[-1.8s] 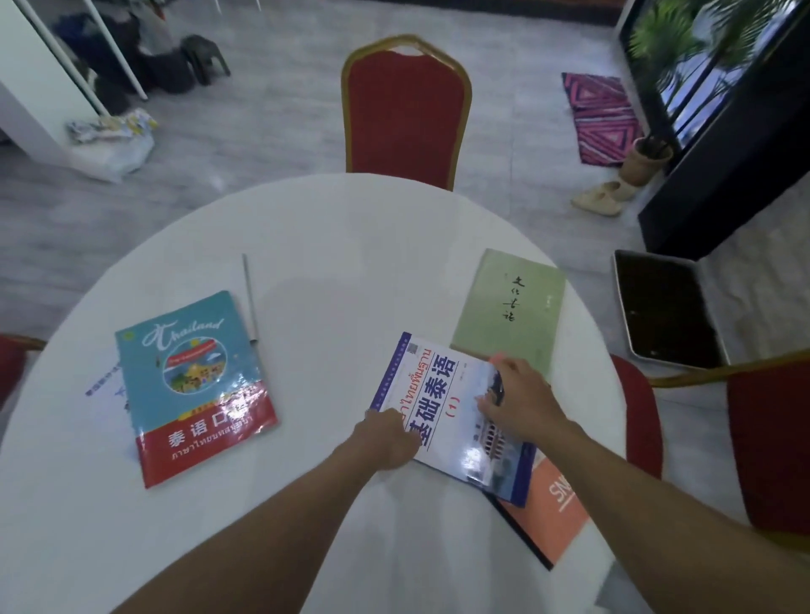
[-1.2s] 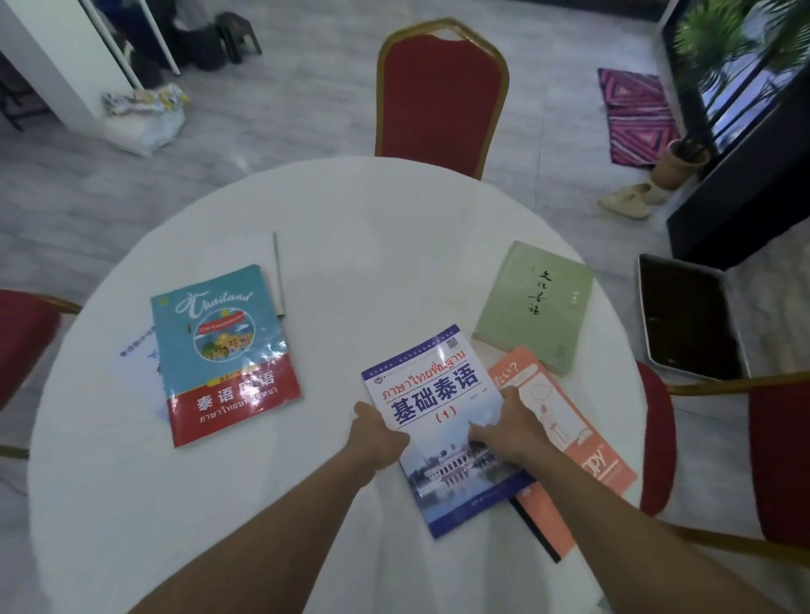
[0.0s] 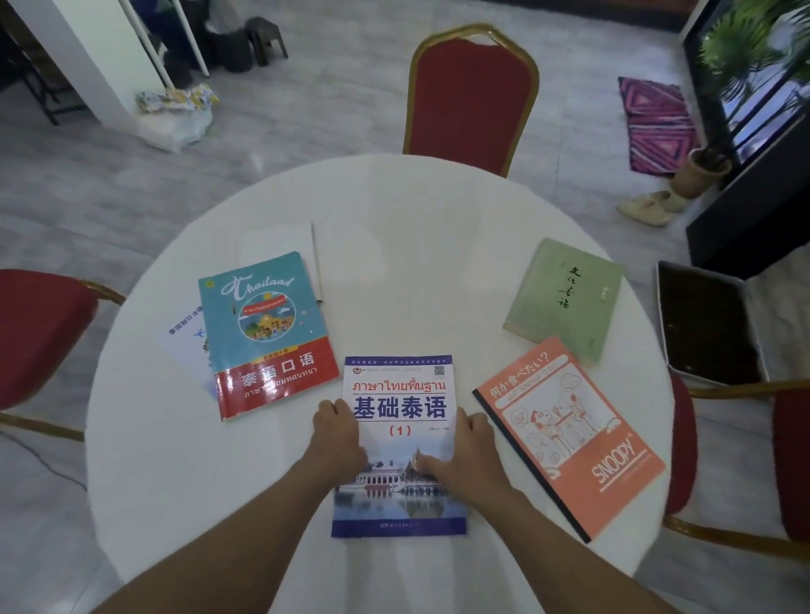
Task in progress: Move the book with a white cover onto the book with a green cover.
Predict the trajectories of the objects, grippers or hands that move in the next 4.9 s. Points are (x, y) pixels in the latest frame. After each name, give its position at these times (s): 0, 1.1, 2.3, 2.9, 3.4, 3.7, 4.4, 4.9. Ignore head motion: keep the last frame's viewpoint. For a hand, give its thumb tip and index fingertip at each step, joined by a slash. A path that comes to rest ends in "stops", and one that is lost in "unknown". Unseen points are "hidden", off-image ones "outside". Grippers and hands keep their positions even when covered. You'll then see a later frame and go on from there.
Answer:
teal and red Thailand book: (267, 332) (267, 332) (269, 315) (400, 424) (398, 448) (401, 452) (403, 466) (417, 457)
left hand: (369, 442)/(351, 406) (386, 430)/(377, 379) (224, 330)/(220, 320) (369, 420)/(354, 421) (353, 440)/(341, 428) (358, 443)/(339, 427) (359, 455)/(343, 438) (443, 424)/(427, 393)
right hand: (414, 451)/(446, 421) (463, 412)/(478, 388) (316, 308)/(324, 301) (430, 400)/(446, 396) (422, 431)/(448, 404) (424, 427)/(449, 403) (427, 439)/(451, 414) (516, 409)/(537, 389)

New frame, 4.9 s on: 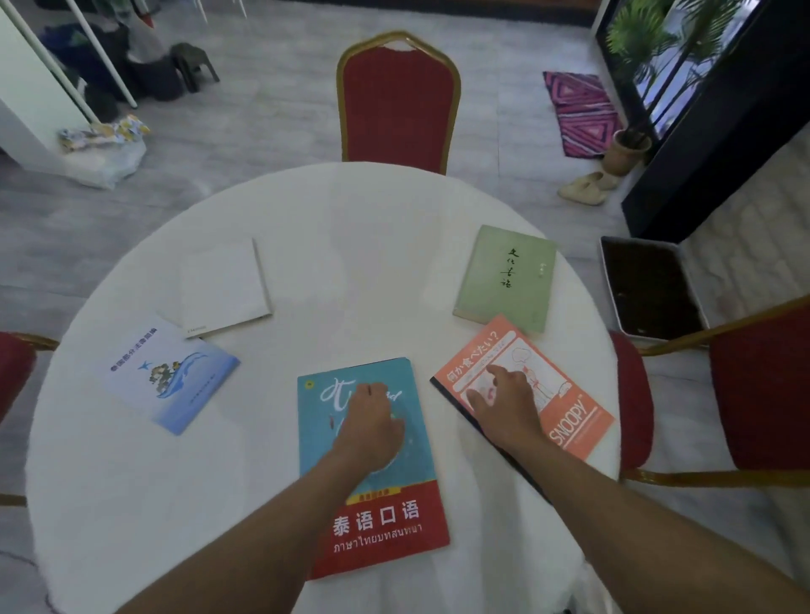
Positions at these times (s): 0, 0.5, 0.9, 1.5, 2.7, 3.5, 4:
orange Snoopy notebook: (532, 399) (510, 401) (512, 407) (400, 430) (372, 459) (371, 436) (371, 436)
left hand: (401, 414)/(384, 388) (507, 424)/(471, 406) (483, 412)/(469, 404) (348, 426)/(336, 391) (328, 451)/(298, 418) (227, 393)/(196, 393) (177, 378)/(120, 402)
right hand: (470, 389)/(489, 368) (541, 405)/(565, 383) (543, 415)/(563, 400) (425, 420)/(436, 410) (394, 450)/(416, 426) (323, 356)/(354, 323) (228, 309)/(271, 298)

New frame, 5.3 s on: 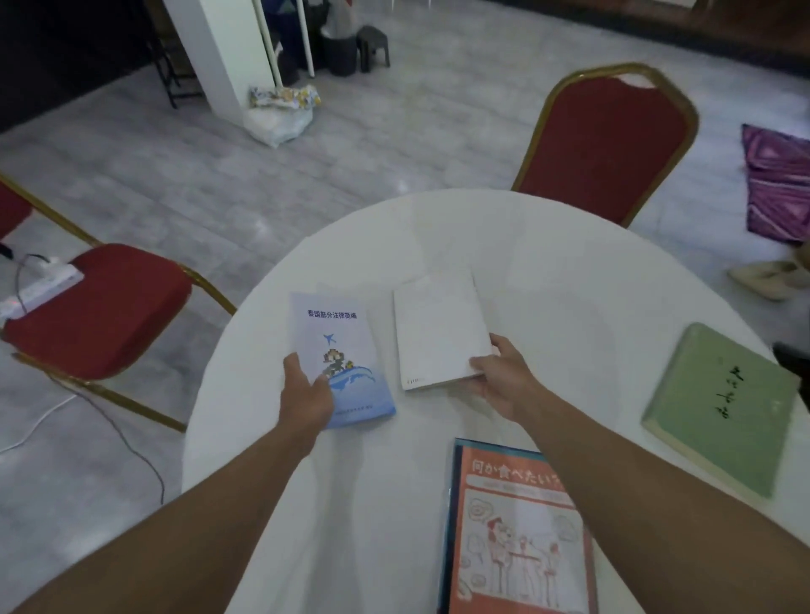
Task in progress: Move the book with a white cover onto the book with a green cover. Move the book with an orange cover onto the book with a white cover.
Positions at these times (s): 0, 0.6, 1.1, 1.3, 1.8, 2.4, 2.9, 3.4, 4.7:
teal and red Thailand book: (451, 519) (451, 519) hidden hidden hidden hidden hidden hidden (511, 432)
orange Snoopy notebook: (521, 544) (521, 544) (521, 544) (521, 544) (521, 544) (521, 544) (521, 544) (521, 544) (522, 569)
plain white book: (442, 329) (673, 382) (743, 409) stops
white and blue illustrated booklet: (339, 358) (518, 374) (578, 398) (577, 396) (643, 384) (731, 396) (724, 417) (724, 494) (728, 506)
left hand: (324, 376)/(308, 358) (506, 384)/(488, 351) (566, 400)/(552, 373) (564, 397)/(552, 373) (629, 382)/(625, 361) (710, 395)/(686, 370) (697, 413)/(666, 381) (699, 499)/(661, 451) (478, 503)/(453, 491)
right hand: (470, 368)/(474, 342) (697, 443)/(699, 416) (753, 461)/(809, 466) (714, 443)/(748, 428) (753, 438)/(750, 432) (768, 443)/(791, 439) (766, 471)/(767, 459) (774, 569)/(774, 549) (560, 536)/(572, 510)

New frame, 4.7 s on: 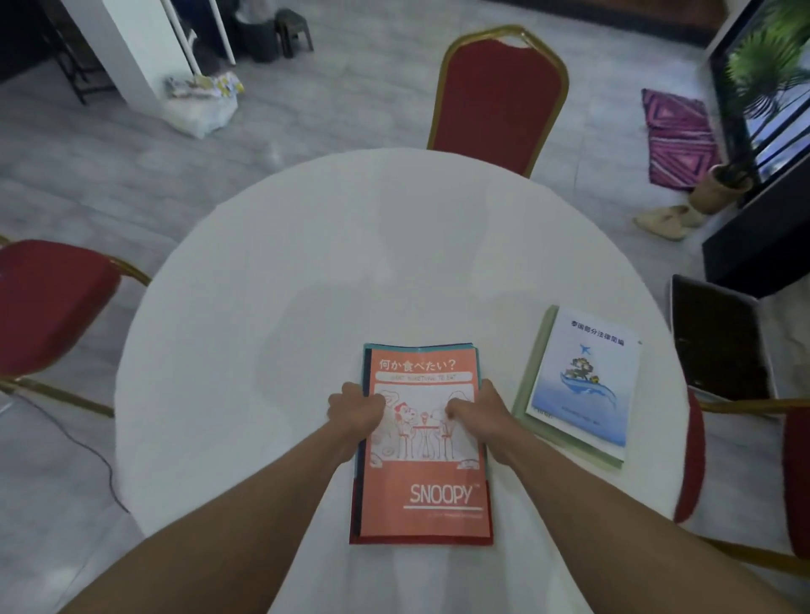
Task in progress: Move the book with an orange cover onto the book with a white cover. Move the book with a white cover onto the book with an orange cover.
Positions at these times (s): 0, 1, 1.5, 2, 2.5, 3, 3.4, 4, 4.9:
teal and red Thailand book: (418, 347) (419, 262) (419, 257) (426, 276) (427, 274) (424, 257) (416, 221) (416, 239) (419, 239)
orange Snoopy notebook: (423, 443) (415, 321) (415, 318) (423, 332) (424, 331) (422, 323) (416, 303) (412, 306) (409, 301)
left hand: (381, 395)/(363, 394) (371, 306)/(362, 292) (369, 303)/(363, 287) (376, 316)/(369, 300) (375, 319)/(369, 305) (383, 315)/(381, 300) (378, 283)/(370, 280) (374, 286)/(366, 285) (477, 306)/(460, 291)
right hand: (447, 408)/(461, 392) (450, 309)/(462, 298) (450, 311)/(463, 293) (455, 328)/(470, 310) (458, 328)/(473, 310) (459, 325)/(468, 308) (454, 287)/(458, 281) (444, 295)/(453, 301) (541, 315)/(559, 309)

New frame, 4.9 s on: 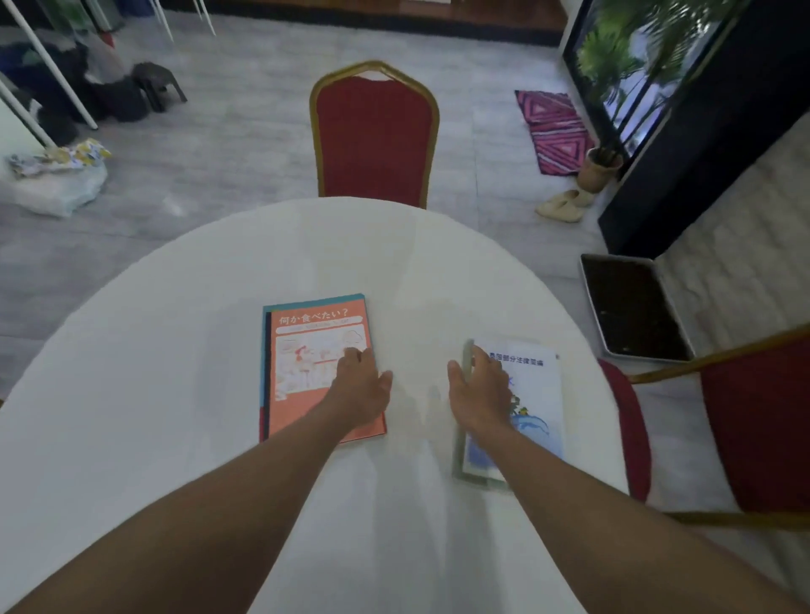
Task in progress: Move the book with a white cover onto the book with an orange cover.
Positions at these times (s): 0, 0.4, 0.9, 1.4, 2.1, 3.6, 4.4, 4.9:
plain white book: hidden (508, 476) (509, 491) (515, 340) (511, 379) (506, 382) hidden hidden
white and blue illustrated booklet: (521, 405) (511, 406) (512, 414) (502, 385) (495, 410) (491, 417) (347, 374) (324, 380)
green book: (463, 449) (504, 486) (509, 499) (516, 329) (512, 363) (506, 368) (336, 302) (309, 313)
left hand: (386, 371)/(367, 355) (480, 406)/(453, 411) (488, 434)/(466, 420) (460, 399)/(460, 353) (458, 411)/(454, 364) (448, 420)/(447, 377) (304, 369)/(292, 365) (280, 378)/(272, 378)
right hand: (455, 362)/(472, 347) (533, 414)/(565, 420) (530, 425)/(551, 426) (529, 404)/(532, 373) (530, 422)/(539, 383) (532, 432)/(534, 397) (381, 368)/(377, 362) (354, 359)/(365, 356)

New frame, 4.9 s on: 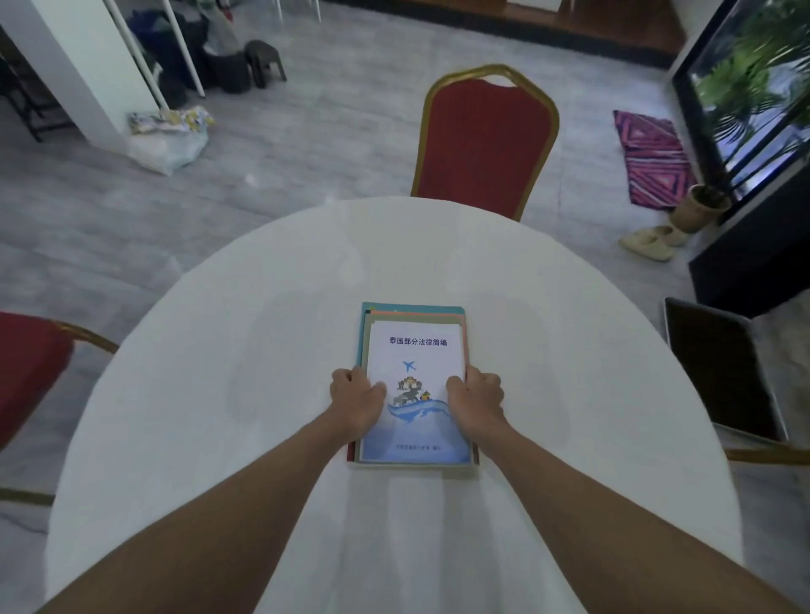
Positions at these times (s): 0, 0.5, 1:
right hand: (455, 378)/(460, 375) (447, 370)/(473, 363) (446, 374)/(474, 368)

